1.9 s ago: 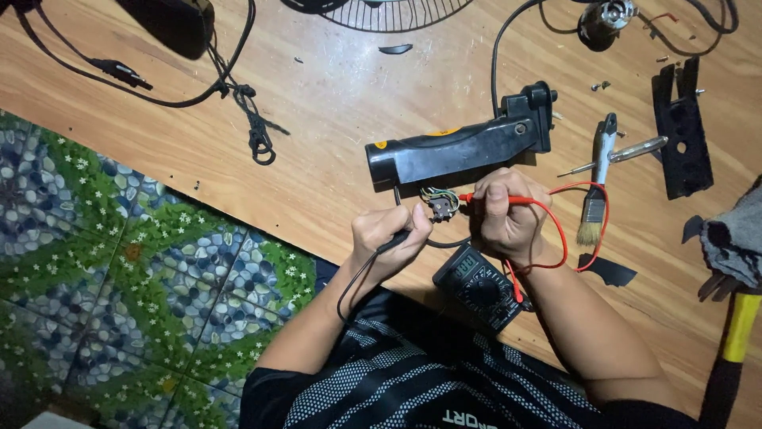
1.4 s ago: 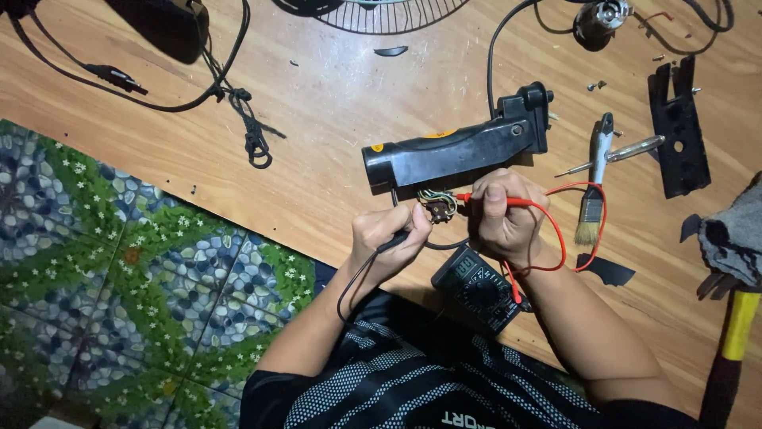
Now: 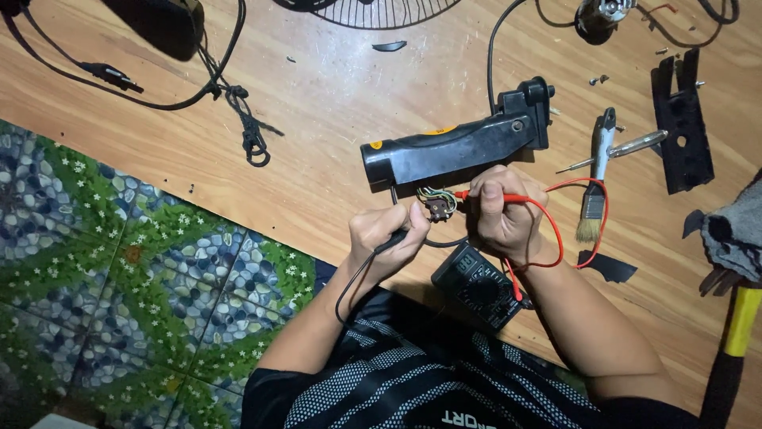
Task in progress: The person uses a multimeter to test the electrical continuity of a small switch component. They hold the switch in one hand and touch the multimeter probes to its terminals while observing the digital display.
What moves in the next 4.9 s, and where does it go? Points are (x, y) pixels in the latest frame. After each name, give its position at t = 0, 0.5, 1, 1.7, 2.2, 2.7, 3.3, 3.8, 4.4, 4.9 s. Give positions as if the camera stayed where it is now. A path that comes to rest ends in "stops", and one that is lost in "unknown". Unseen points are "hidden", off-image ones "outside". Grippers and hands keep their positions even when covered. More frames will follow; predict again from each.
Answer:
small brown switch with colored wires: (438, 207) (439, 207) (440, 207) (440, 208) (440, 207) (440, 207) (439, 206) (441, 205) (446, 222) (441, 221)

